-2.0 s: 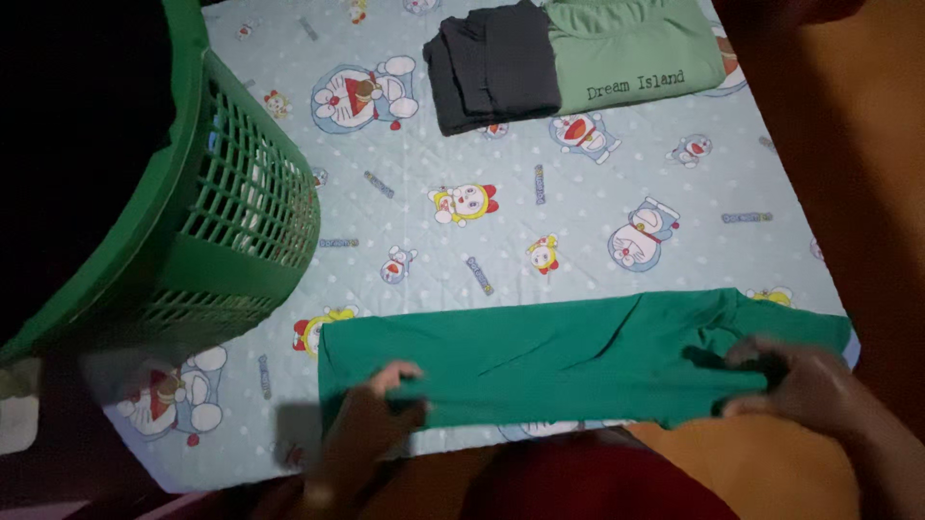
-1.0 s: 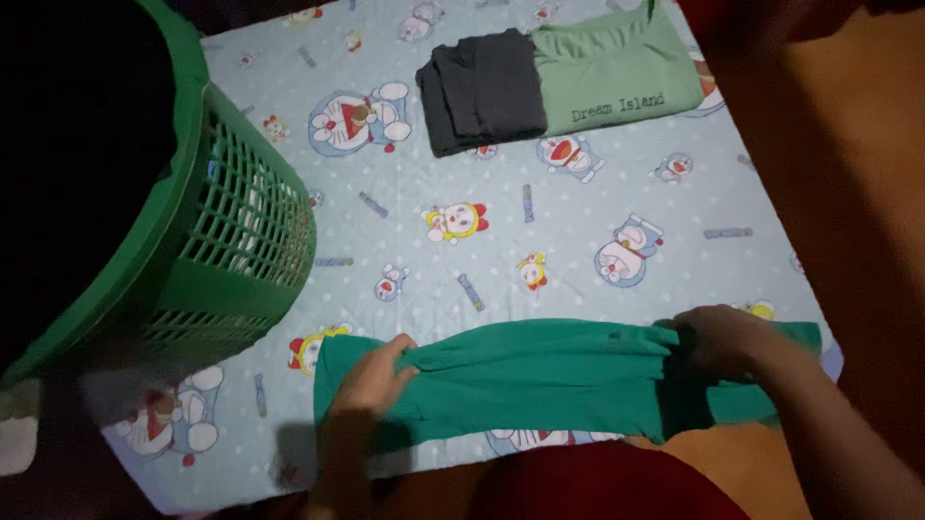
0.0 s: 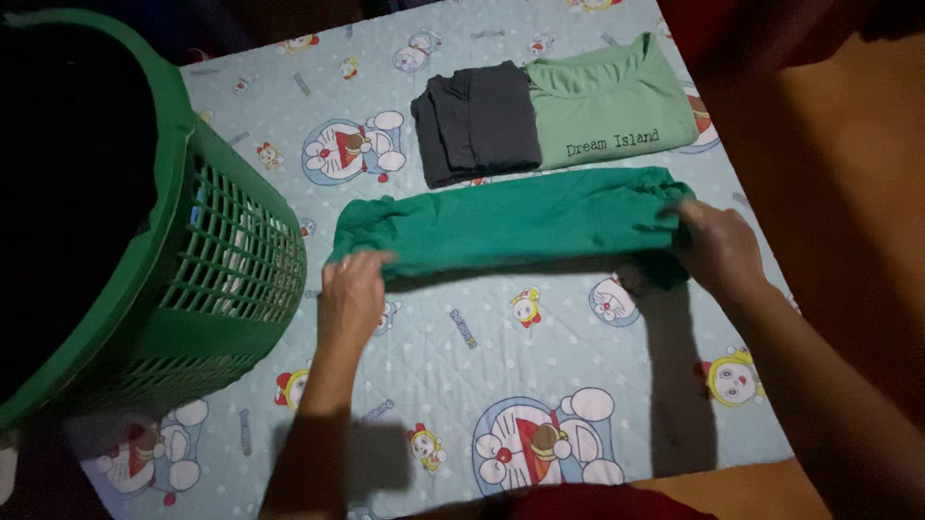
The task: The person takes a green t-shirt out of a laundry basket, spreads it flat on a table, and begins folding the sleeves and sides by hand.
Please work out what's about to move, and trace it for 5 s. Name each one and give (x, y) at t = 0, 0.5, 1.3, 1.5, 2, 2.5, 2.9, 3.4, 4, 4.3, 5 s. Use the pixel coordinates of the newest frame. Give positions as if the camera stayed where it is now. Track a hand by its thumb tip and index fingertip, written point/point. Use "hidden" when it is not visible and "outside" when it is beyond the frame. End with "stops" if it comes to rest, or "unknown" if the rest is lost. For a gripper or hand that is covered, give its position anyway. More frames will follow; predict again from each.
green t-shirt: (513, 224) (531, 309) (532, 337) (531, 346) (523, 344) (529, 348) (528, 359) (549, 349) (557, 350) (560, 345) (566, 347)
left hand: (376, 274)/(387, 252) (378, 395)/(385, 383) (428, 506)/(416, 487) (477, 503)/(450, 496) (576, 466)/(594, 421) (579, 467)/(599, 422) (614, 487)/(631, 425) (733, 465)/(748, 413) (778, 352)/(765, 342) (784, 354)/(769, 346) (845, 334)/(832, 325)
right hand: (670, 240)/(669, 209) (702, 369)/(685, 351) (725, 460)/(721, 426) (689, 470)/(679, 437) (660, 484)/(658, 475) (741, 488)/(736, 485) (737, 439)/(753, 405) (791, 426)/(806, 440) (788, 433)/(788, 435) (797, 454)/(785, 437) (832, 451)/(821, 434)

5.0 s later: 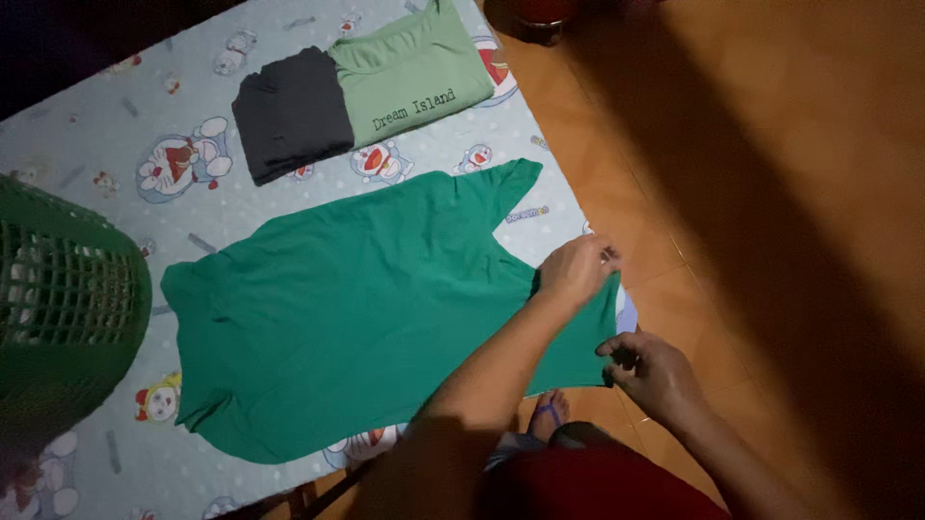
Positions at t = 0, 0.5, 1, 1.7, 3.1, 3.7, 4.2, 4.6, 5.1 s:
green t-shirt: (376, 315) (381, 315) (377, 321) (381, 326) (384, 329) (378, 317) (373, 307) (364, 302) (362, 291)
left hand: (619, 260)/(613, 254) (492, 308)/(493, 299) (484, 445)/(471, 418) (488, 406)/(475, 397) (471, 453)/(477, 427) (482, 287)/(480, 285) (518, 195)/(501, 165) (499, 152)/(495, 144) (513, 216)/(523, 197)
right hand: (609, 366)/(603, 353) (582, 356)/(580, 346) (529, 427)/(505, 390) (524, 400)/(528, 395) (531, 381)/(533, 328) (545, 332)/(545, 310) (552, 321)/(547, 300) (541, 312)/(544, 292) (556, 305)/(586, 265)

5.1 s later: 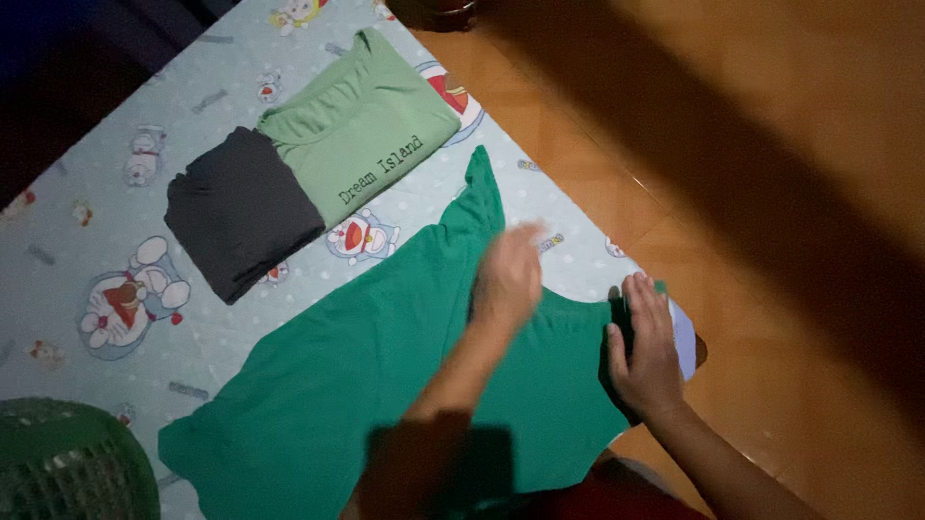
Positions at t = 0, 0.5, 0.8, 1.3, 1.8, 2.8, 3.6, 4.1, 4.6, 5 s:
green t-shirt: (397, 383) (401, 382) (403, 378) (413, 381) (425, 401) (428, 393) (437, 405) (424, 423) (413, 446) (397, 450)
left hand: (533, 249)/(538, 227) (595, 414)/(579, 342) (604, 404)/(577, 327) (604, 394)/(576, 321) (622, 394)/(583, 321) unknown
right hand: (609, 328)/(628, 279) (562, 370)/(565, 318) (574, 369)/(591, 301) (577, 366)/(599, 295) (605, 371)/(614, 300) (612, 375)/(621, 299) (492, 480)/(463, 431) (455, 512)/(420, 469) outside outside

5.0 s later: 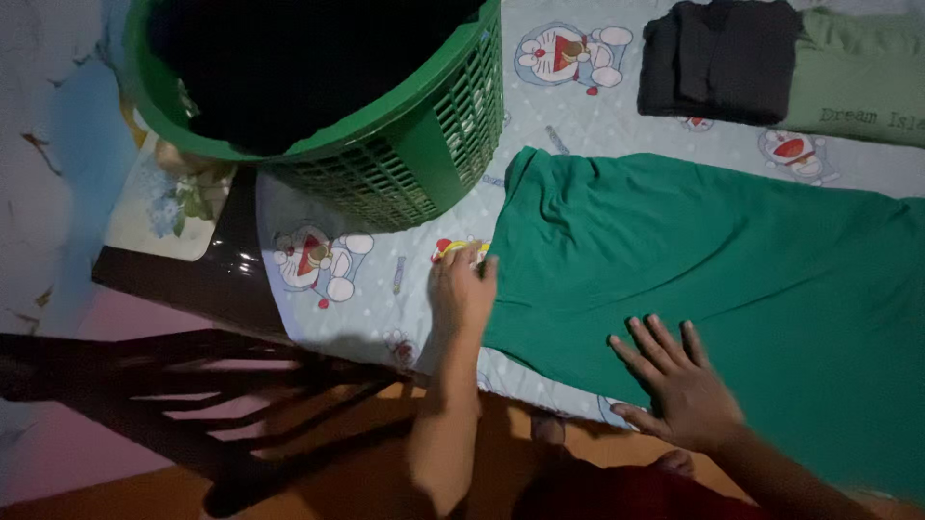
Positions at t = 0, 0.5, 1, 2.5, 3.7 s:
left hand: (493, 259)/(474, 246) (536, 239)/(510, 222) (513, 217)/(483, 210) (459, 296)/(445, 294) (677, 370)/(718, 375)
right hand: (613, 410)/(615, 337) (610, 401)/(612, 328) (621, 387)/(609, 337) (745, 435)/(717, 403) (764, 449)/(770, 431)

